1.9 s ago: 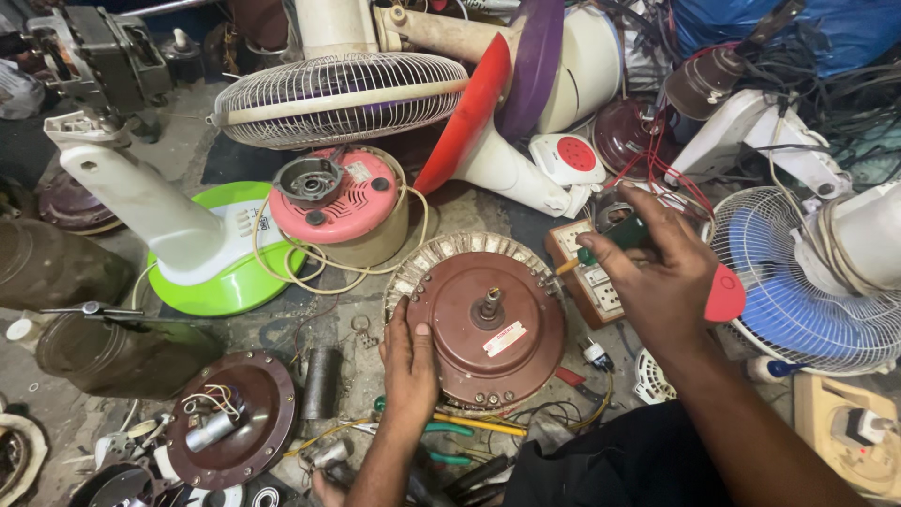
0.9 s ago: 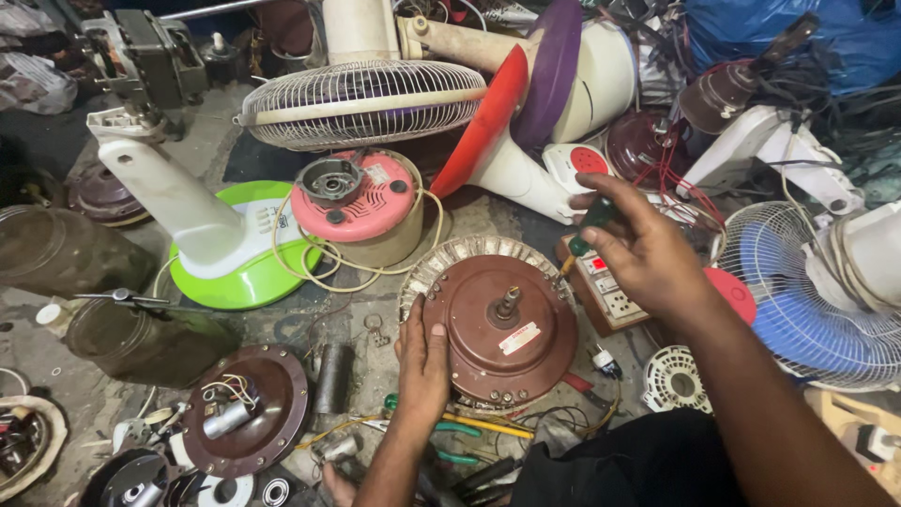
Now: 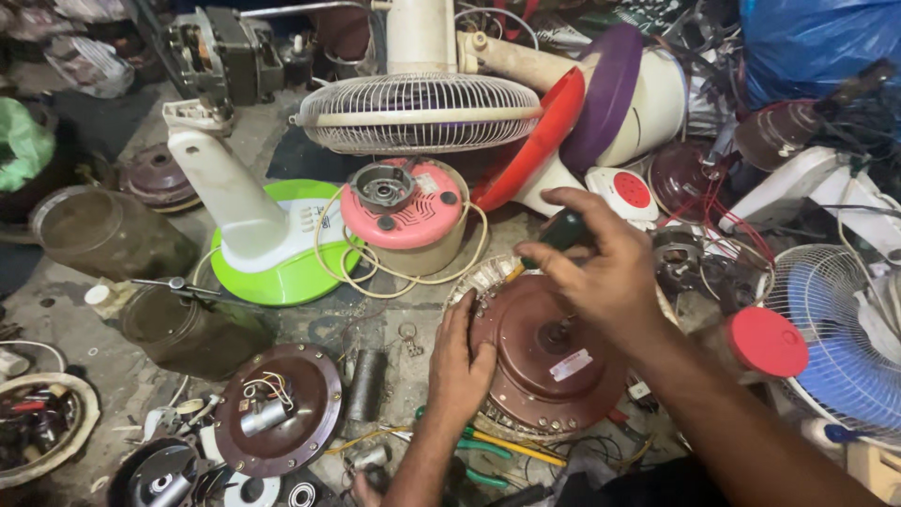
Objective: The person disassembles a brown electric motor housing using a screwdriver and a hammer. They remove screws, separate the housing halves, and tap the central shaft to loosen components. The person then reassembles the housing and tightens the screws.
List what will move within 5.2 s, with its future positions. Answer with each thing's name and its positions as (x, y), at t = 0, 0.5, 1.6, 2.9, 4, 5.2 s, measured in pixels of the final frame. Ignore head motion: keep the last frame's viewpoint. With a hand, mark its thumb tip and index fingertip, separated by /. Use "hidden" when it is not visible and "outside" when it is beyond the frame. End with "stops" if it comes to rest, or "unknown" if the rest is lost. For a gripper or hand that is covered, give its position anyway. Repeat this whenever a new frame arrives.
brown round motor housing: (546, 349) (566, 354) (565, 353) (567, 352) (554, 334) (522, 330)
green-handled screwdriver with yellow shaft: (538, 252) (534, 259) (545, 260) (524, 270) (535, 256) (675, 284)
left hand: (484, 343)/(468, 291) (500, 352)/(495, 298) (499, 351)/(487, 304) (501, 347)/(480, 293) (500, 333)/(478, 283) (547, 314)/(546, 294)
right hand: (528, 247)/(547, 195) (512, 252)/(542, 213) (545, 231)/(574, 197) (518, 267)/(511, 215) (521, 233)/(539, 205) (685, 262)/(720, 228)

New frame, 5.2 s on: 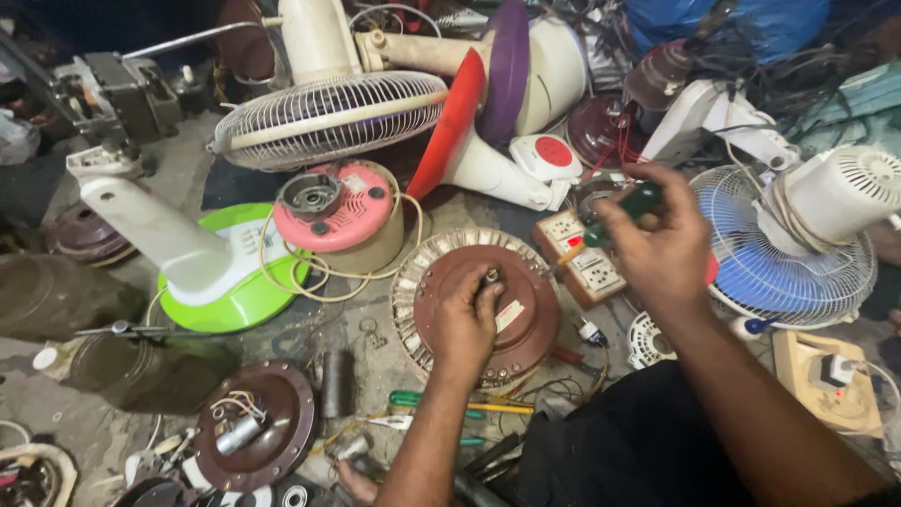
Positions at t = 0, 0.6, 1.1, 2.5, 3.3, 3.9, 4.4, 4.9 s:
green-handled screwdriver with yellow shaft: (597, 234) (542, 319) (543, 325) (553, 316) (556, 319) (567, 313) (591, 417) (551, 441)
left hand: (495, 287)/(491, 269) (501, 389)/(476, 322) (501, 378)/(484, 320) (496, 375)/(490, 317) (498, 372)/(492, 317) (485, 371)/(475, 304) (503, 281)/(491, 267) (503, 289)/(493, 253)
right hand: (601, 213)/(623, 175) (532, 310)/(551, 267) (525, 306)/(550, 275) (554, 316)/(569, 258) (535, 318)/(560, 267) (577, 311)/(606, 259) (588, 421)/(608, 409) (545, 451)/(549, 434)

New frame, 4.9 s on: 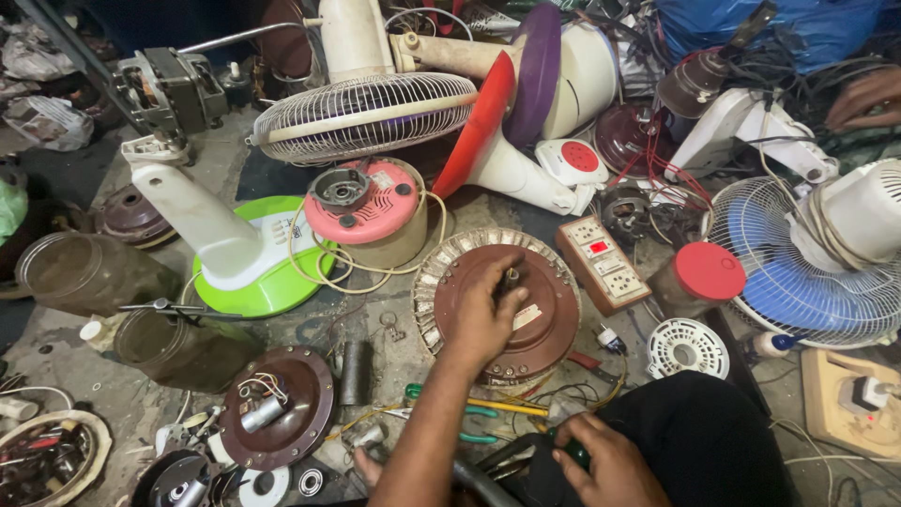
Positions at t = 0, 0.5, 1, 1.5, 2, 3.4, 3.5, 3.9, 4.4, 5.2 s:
brown round motor housing: (498, 307) (498, 306) (496, 308) (497, 309) (493, 310) (540, 313) (546, 313) (557, 318) (555, 318) (479, 307)
green-handled screwdriver with yellow shaft: (566, 446) (564, 445) (565, 450) (564, 431) (662, 267) (680, 291) (687, 289) (695, 289) (747, 307) (671, 426)
left hand: (525, 291)/(517, 254) (529, 288)/(504, 281) (527, 284)/(502, 279) (509, 294)/(510, 267) (520, 289)/(496, 284) (591, 305)/(541, 246) (598, 308)/(552, 243) (617, 319)/(564, 262) (610, 310)/(551, 256) (486, 287)/(478, 259)
right hand: (559, 456)/(564, 439) (558, 460)/(561, 443) (558, 460)/(559, 443) (569, 437)/(569, 418) (696, 263)/(725, 231) (694, 294)/(705, 278) (701, 295)/(713, 286) (743, 279)/(740, 264) (732, 283)/(773, 312) (688, 411)/(651, 431)

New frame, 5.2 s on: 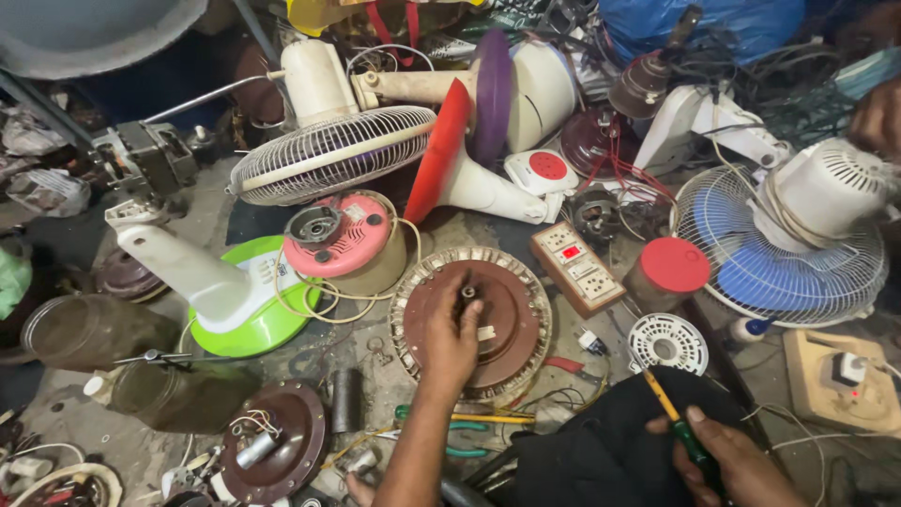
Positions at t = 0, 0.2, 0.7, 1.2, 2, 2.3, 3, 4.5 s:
brown round motor housing: (470, 324) (456, 329) (442, 330) (446, 330) (477, 325) (488, 324) (520, 325) (492, 321)
green-handled screwdriver with yellow shaft: (677, 422) (657, 433) (644, 443) (646, 440) (591, 286) (599, 284) (620, 260) (700, 382)
left hand: (475, 304)/(464, 277) (449, 303)/(442, 283) (440, 300)/(409, 300) (452, 312)/(383, 306) (495, 302)/(443, 264) (509, 300)/(458, 263) (558, 303)/(503, 261) (513, 289)/(482, 266)
right hand: (691, 406)/(659, 430) (672, 417)/(638, 440) (660, 430)/(619, 443) (665, 429)/(628, 440) (615, 305)/(587, 279) (631, 305)/(602, 279) (628, 265)/(639, 243) (715, 392)/(715, 401)

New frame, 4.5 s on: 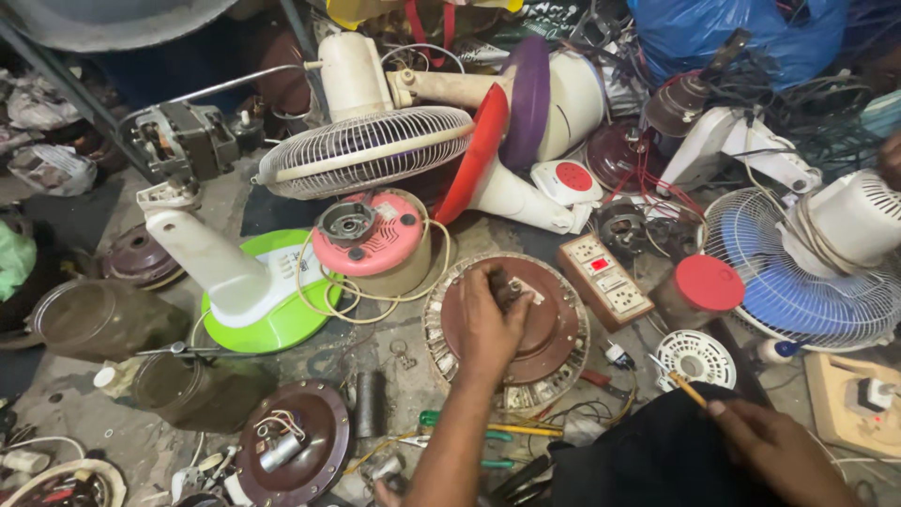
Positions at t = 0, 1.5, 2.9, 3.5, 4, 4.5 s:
brown round motor housing: (505, 330) (503, 335) (557, 317) (546, 320) (515, 330) (500, 334)
green-handled screwdriver with yellow shaft: (701, 400) (637, 354) (687, 312) (690, 341) (592, 496) hidden
left hand: (528, 298)/(498, 273) (530, 308)/(465, 275) (609, 299)/(536, 266) (591, 292)/(537, 257) (537, 294)/(523, 282) (513, 304)/(503, 291)
right hand: (717, 410)/(715, 419) (655, 382)/(636, 350) (731, 312)/(707, 301) (719, 355)/(742, 352) (831, 289)/(777, 297) (665, 427)/(651, 399)

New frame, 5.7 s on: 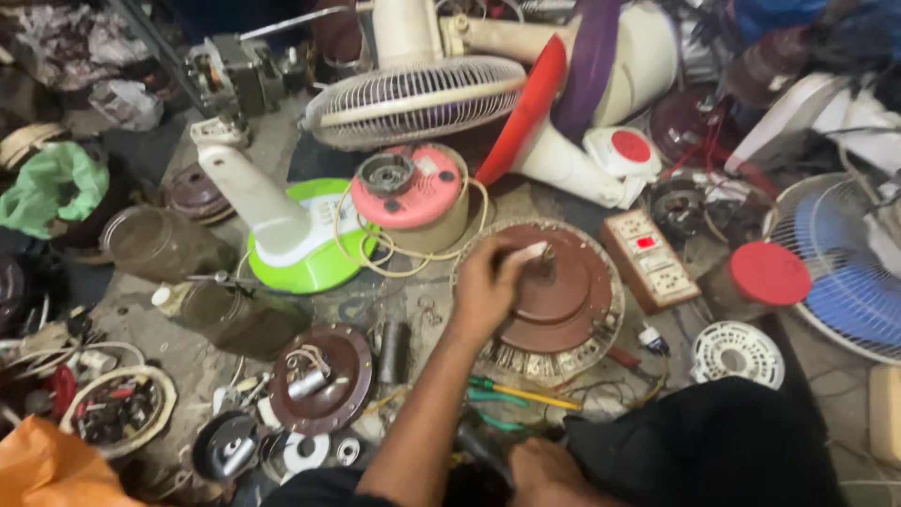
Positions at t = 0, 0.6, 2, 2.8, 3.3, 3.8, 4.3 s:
grey metal hammer: (504, 453) (658, 326) (740, 330) (697, 338) (697, 355) (688, 356) (688, 352)
left hand: (522, 259)/(513, 248) (483, 274)/(473, 255) (561, 260)/(541, 250) (565, 261)/(539, 258) (550, 267)/(547, 249) (554, 275)/(546, 242) (491, 250)/(475, 251)
right hand: (515, 492)/(519, 470) (636, 381)/(648, 356) (702, 386)/(718, 384) (679, 395)/(696, 383) (676, 386)/(687, 387) (670, 391)/(678, 393) (660, 394)/(673, 397)

